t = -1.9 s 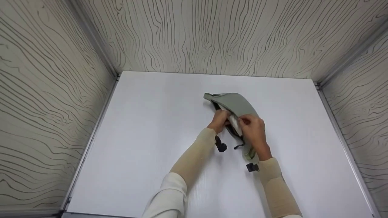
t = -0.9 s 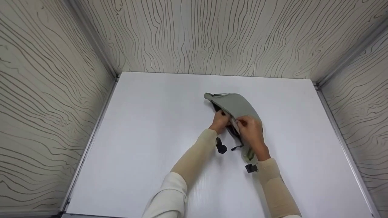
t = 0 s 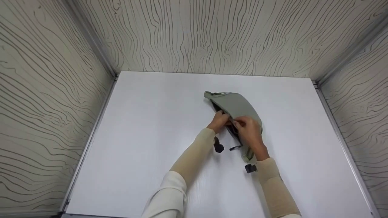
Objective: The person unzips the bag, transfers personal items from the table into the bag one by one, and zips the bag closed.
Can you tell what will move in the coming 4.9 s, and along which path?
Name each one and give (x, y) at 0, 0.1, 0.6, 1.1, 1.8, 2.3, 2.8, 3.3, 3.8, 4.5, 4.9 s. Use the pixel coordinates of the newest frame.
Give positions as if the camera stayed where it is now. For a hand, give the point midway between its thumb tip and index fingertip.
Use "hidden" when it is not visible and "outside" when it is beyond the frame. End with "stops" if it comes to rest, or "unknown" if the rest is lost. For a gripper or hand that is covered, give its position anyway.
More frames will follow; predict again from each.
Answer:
gray-green waist bag: (239, 113) (240, 113) (240, 113) (239, 113) (238, 115) (239, 116) (239, 116) (237, 116) (232, 114) (225, 112) (219, 111)
left hand: (234, 120) (235, 120) (230, 121) (222, 115) (221, 105) (221, 104) (217, 106) (213, 108) (210, 110) (202, 111) (196, 112)
right hand: (239, 127) (239, 127) (239, 127) (242, 127) (250, 128) (260, 130) (263, 132) (263, 130) (261, 126) (253, 121) (248, 118)

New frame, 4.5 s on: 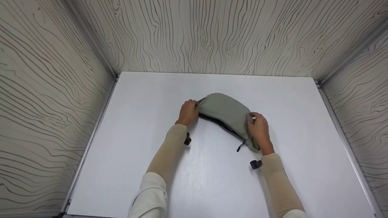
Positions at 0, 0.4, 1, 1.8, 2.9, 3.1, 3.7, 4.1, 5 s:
gray-green waist bag: (226, 113) (220, 112) (215, 111) (210, 110) stops
left hand: (203, 111) (197, 113) (192, 115) (189, 119) (192, 115) (196, 114) (216, 119) (223, 121) (236, 135)
right hand: (254, 122) (249, 118) (244, 115) (239, 110) (242, 115) (244, 117) (247, 126) (247, 129) (247, 131)

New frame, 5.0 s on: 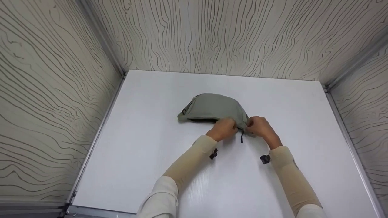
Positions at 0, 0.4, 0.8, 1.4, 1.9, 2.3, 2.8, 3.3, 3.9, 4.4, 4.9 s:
left hand: (239, 136) (243, 138) (246, 141) (244, 141) (245, 139) (246, 140) (245, 139) (244, 139) (242, 138) (235, 134) (234, 134)

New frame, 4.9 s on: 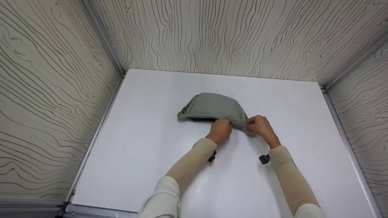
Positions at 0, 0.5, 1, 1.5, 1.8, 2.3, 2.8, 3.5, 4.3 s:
left hand: (233, 133) (233, 133) (233, 133) (231, 132) (229, 132) (224, 130) (223, 130) (220, 129) (218, 129)

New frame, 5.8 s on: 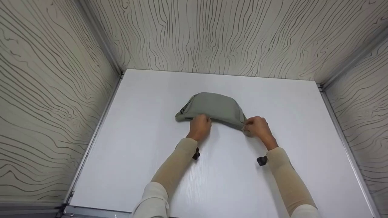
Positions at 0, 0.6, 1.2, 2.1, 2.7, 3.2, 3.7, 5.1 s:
left hand: (212, 127) (208, 126) (204, 126) (197, 126) (195, 126) (193, 125) (191, 125) (189, 125)

